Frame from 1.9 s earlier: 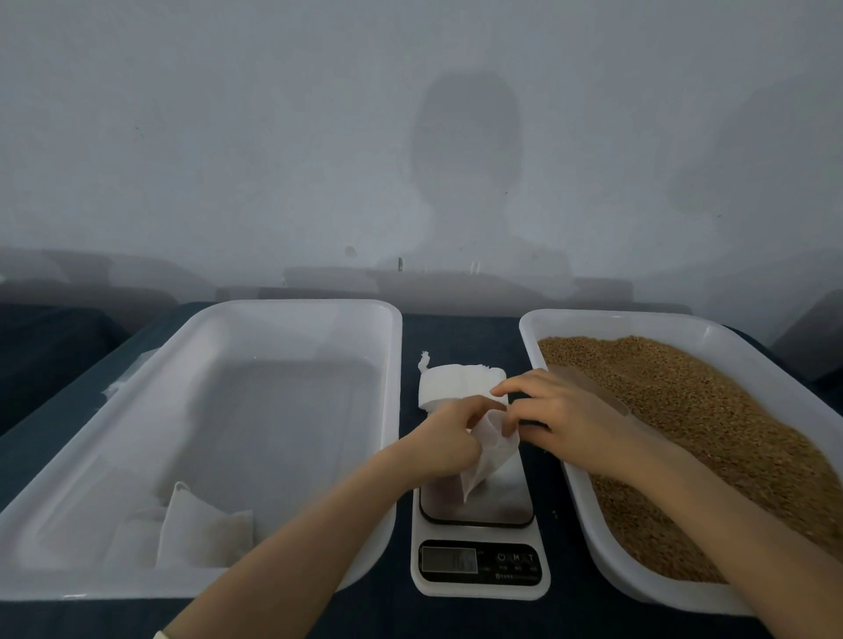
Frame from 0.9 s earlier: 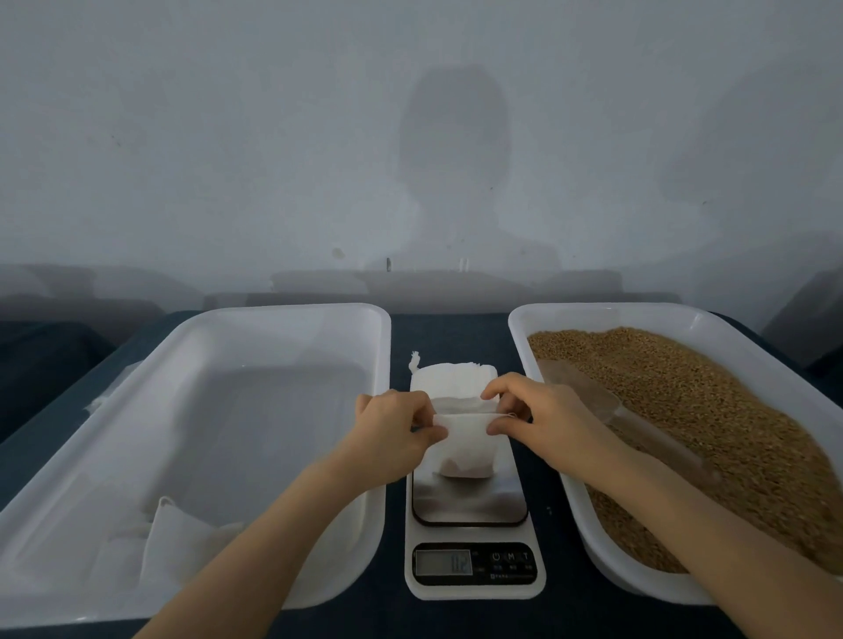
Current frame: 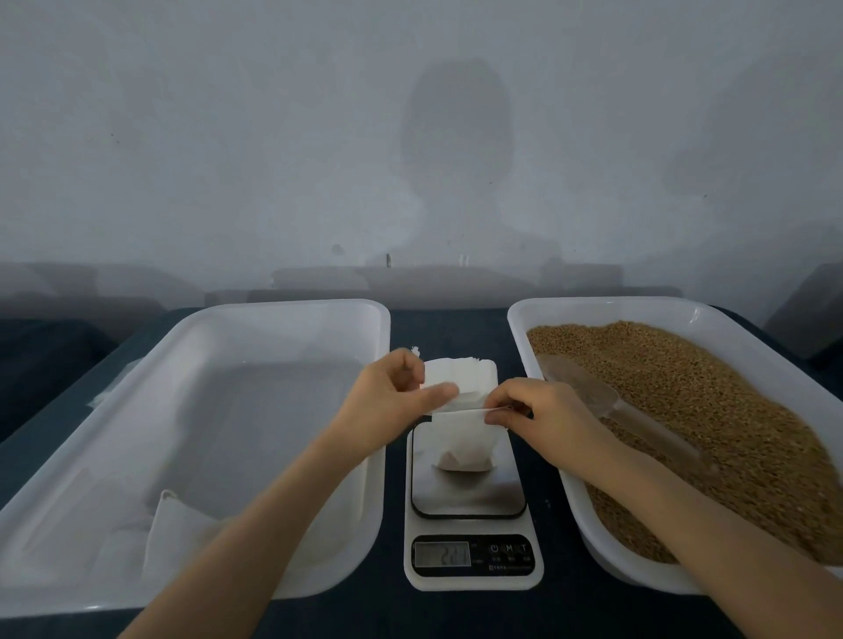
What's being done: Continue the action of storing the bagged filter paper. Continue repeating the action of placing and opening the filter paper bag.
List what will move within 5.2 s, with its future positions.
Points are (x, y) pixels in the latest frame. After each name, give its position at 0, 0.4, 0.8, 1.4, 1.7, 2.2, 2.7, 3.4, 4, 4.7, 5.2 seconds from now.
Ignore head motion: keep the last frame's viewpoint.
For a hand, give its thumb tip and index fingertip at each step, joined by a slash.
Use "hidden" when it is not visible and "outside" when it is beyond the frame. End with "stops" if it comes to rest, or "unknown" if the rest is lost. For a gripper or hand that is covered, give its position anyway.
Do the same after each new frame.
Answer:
white filter paper bag: (464, 441) (461, 437) (461, 438) (460, 437) (460, 437) (461, 437) (457, 438) (224, 474) (231, 506) stops
white filter paper bag: hidden hidden hidden hidden hidden hidden hidden hidden hidden (470, 376) (457, 331)
left hand: (455, 389)/(417, 392) (449, 413)/(446, 413) (449, 414)/(445, 415) (458, 415)/(452, 410) (456, 416)/(450, 410) (456, 415)/(449, 408) (457, 408)/(443, 416) (249, 443)/(246, 449) (282, 422)/(271, 402) (431, 381)/(431, 384) (435, 343)/(458, 333)
right hand: (484, 415)/(483, 412) (487, 413)/(486, 408) (487, 411)/(486, 407) (486, 414)/(486, 407) (486, 414)/(486, 408) (485, 413)/(485, 409) (482, 413)/(478, 404) (493, 406)/(476, 402) (523, 382)/(508, 376) (537, 370)/(522, 365) (504, 368)/(485, 377)

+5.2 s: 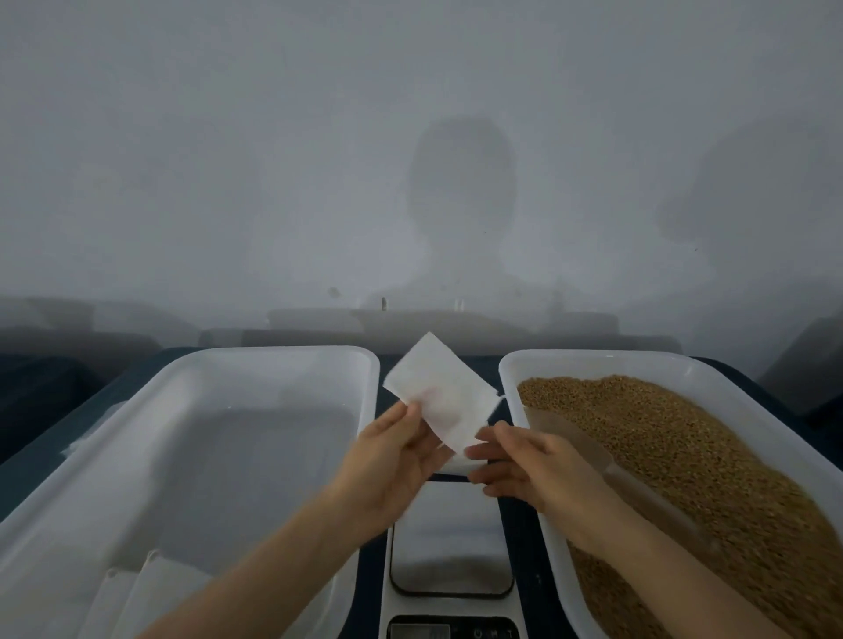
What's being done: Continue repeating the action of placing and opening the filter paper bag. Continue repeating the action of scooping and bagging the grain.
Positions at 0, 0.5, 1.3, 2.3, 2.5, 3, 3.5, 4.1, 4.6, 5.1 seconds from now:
white filter paper bag: (441, 390) (456, 436) (468, 467) (452, 455) (456, 457) (473, 471) (458, 499) stops
clear plastic scoop: (610, 469) (610, 469) (610, 469) (610, 469) (610, 469) (610, 469) (610, 469) (621, 457) (779, 429) (697, 423)
left hand: (418, 402)/(443, 392) (453, 459)/(451, 445) (476, 476)/(470, 493) (430, 441)/(410, 405) (431, 445)/(418, 421) (503, 527)/(492, 429) (490, 515)/(472, 455) stops
right hand: (489, 430)/(470, 439) (478, 455)/(480, 480) (467, 468)/(467, 480) (480, 466)/(460, 459) (478, 457)/(469, 466) (475, 472)/(470, 476) (544, 421)/(534, 407) (623, 465)/(633, 464) (789, 416)/(790, 418) (699, 420)/(706, 430)

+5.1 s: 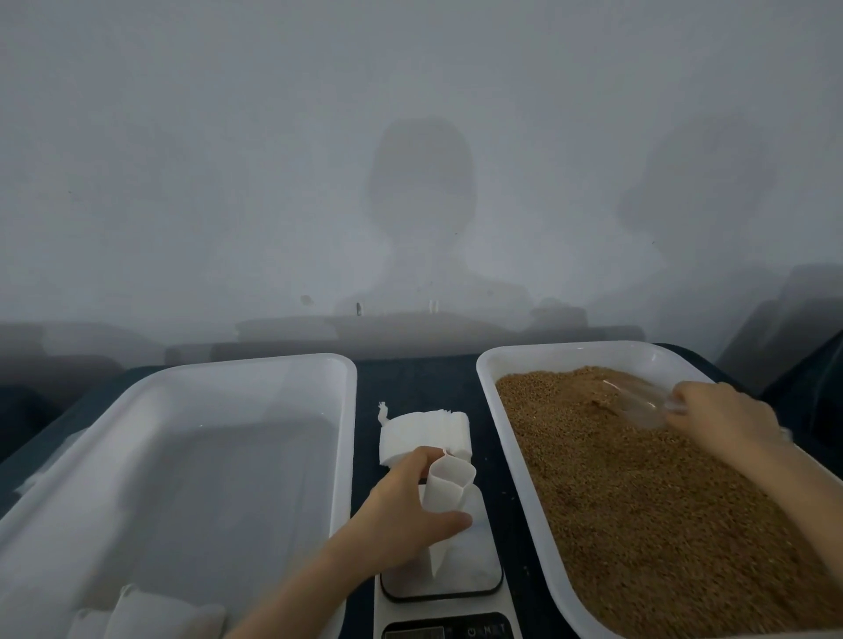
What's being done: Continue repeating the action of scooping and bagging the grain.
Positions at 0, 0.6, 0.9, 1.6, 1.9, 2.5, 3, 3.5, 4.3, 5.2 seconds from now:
white filter paper bag: (444, 502) (444, 505) (446, 509) (437, 520) (436, 524) (435, 528) (441, 523) stops
clear plastic scoop: (665, 407) (632, 431) (586, 431) (548, 434) (532, 437) (521, 432) (494, 422) (499, 419) (631, 456) (634, 469)
left hand: (474, 513)/(453, 452) (473, 518)/(453, 453) (475, 524)/(453, 452) (472, 513)/(451, 454) (474, 518)/(454, 464) (475, 509)/(459, 470) (469, 503)/(446, 465) stops
right hand: (667, 404)/(674, 413) (629, 442)/(626, 432) (598, 448)/(580, 425) (551, 431)/(530, 410) (533, 430)/(510, 410) (519, 422)/(500, 406) (521, 412)/(503, 412) (552, 411)/(512, 392) (626, 452)/(615, 432) (635, 472)/(621, 447)

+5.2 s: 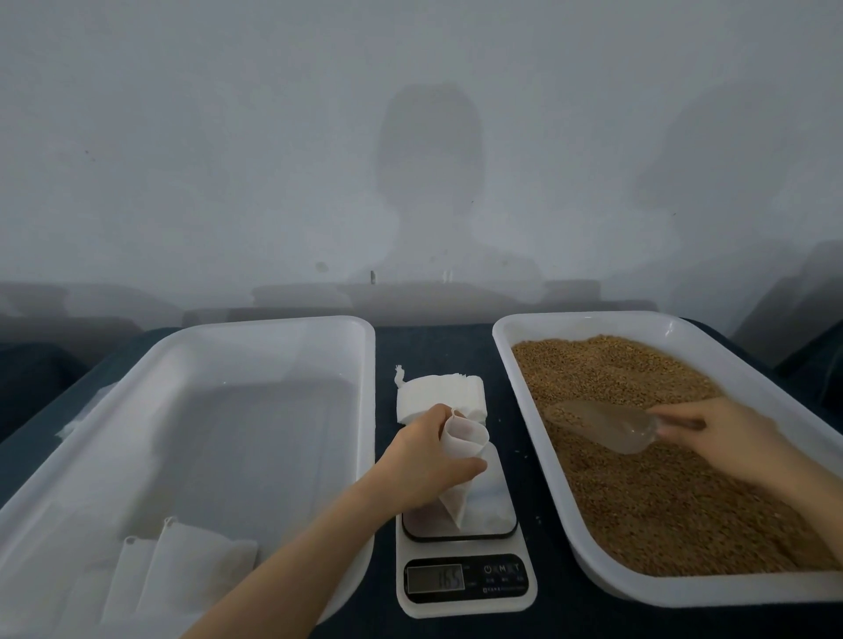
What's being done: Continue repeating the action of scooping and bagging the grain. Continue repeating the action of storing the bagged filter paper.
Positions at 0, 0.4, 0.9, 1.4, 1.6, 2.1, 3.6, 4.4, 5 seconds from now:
white filter paper bag: (460, 470) (459, 471) (460, 471) (460, 474) (460, 471) (461, 470) (458, 472) (456, 447) (455, 453)
clear plastic scoop: (648, 427) (635, 390) (558, 372) (529, 369) (506, 368) (542, 338) (598, 425) stops
left hand: (486, 454)/(464, 416) (486, 454)/(464, 415) (486, 456)/(467, 416) (489, 454)/(469, 416) (486, 452)/(463, 413) (488, 452)/(464, 415) (488, 453)/(470, 426) (431, 431)/(417, 435) (451, 434)/(440, 428)
right hand: (648, 431)/(635, 409) (634, 398)/(615, 372) (563, 370)/(540, 349) (548, 376)/(517, 358) (536, 353)/(500, 353) (582, 339)/(546, 313) (457, 445)/(453, 432) (480, 416)/(470, 405) (475, 427)/(464, 408)

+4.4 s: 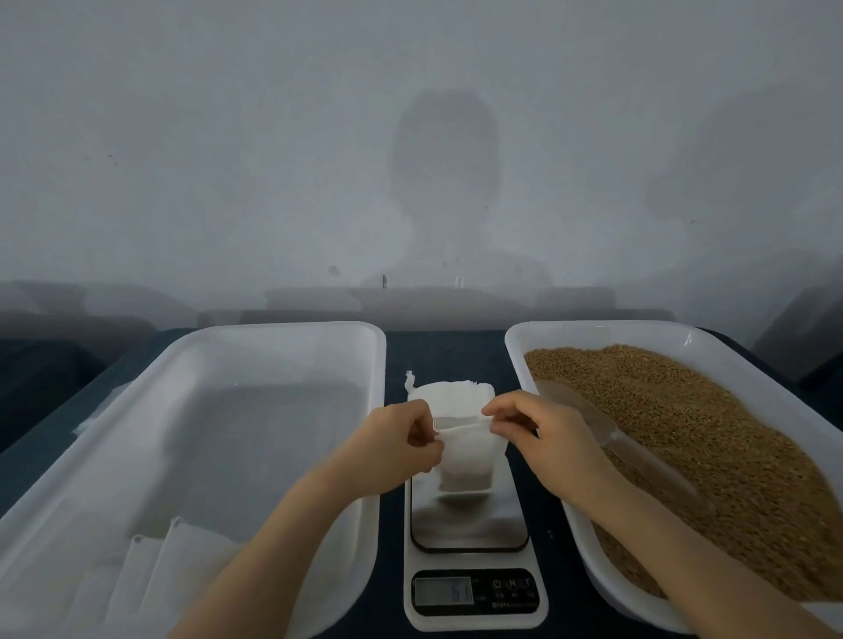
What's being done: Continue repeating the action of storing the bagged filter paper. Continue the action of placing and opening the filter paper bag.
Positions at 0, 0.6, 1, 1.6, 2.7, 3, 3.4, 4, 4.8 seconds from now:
white filter paper bag: (466, 456) (466, 463) (466, 463) (466, 464) (465, 466) (467, 470) (371, 417) (231, 574) (219, 548)
left hand: (441, 440)/(427, 443) (461, 443)/(450, 436) (463, 427)/(445, 441) (459, 422)/(448, 437) (469, 433)/(453, 436) (475, 463)/(470, 455) (337, 407)/(325, 429) (220, 572)/(227, 533) (431, 419)/(434, 407)
right hand: (492, 425)/(481, 414) (486, 436)/(475, 416) (490, 432)/(477, 420) (490, 433)/(476, 424) (488, 439)/(480, 435) (483, 448)/(473, 447) (503, 423)/(488, 420) (504, 420)/(488, 418) (510, 417)/(495, 418)

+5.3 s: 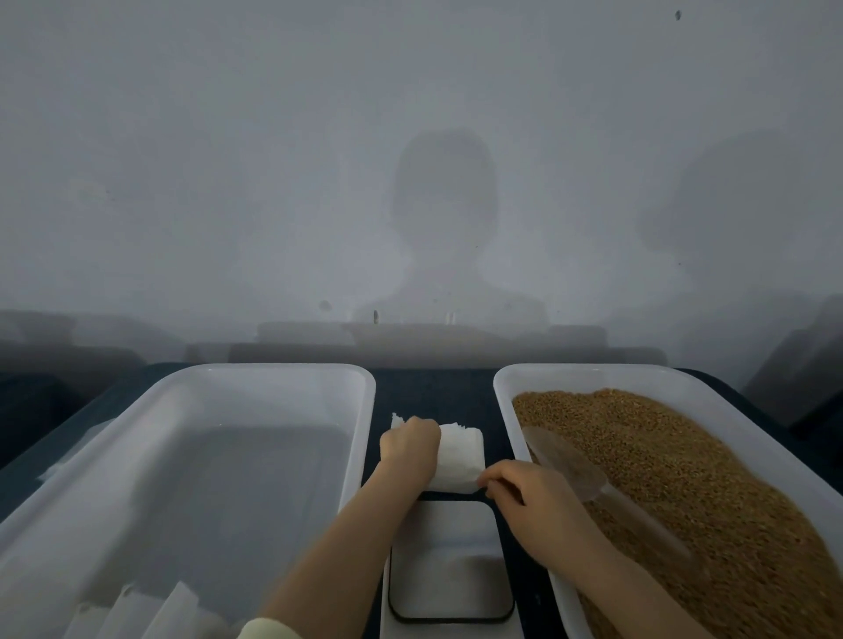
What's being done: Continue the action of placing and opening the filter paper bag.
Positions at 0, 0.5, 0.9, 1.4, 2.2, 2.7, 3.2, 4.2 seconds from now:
white filter paper bag: (453, 449) (437, 431) (438, 514) (448, 518) (465, 527) (464, 528) (446, 524) (453, 504)
left hand: (412, 454)/(418, 446) (421, 431)/(422, 437) (444, 483)/(423, 444) (444, 447)/(444, 468) (464, 488)/(469, 501) (469, 489)/(473, 501) (471, 487)/(463, 495) (440, 471)/(442, 468)
right hand: (486, 475)/(472, 473) (483, 477)/(469, 462) (440, 533)/(442, 520) (470, 489)/(460, 482) (465, 503)/(461, 486) (463, 503)/(460, 492) (475, 490)/(451, 492) (498, 479)/(496, 511)

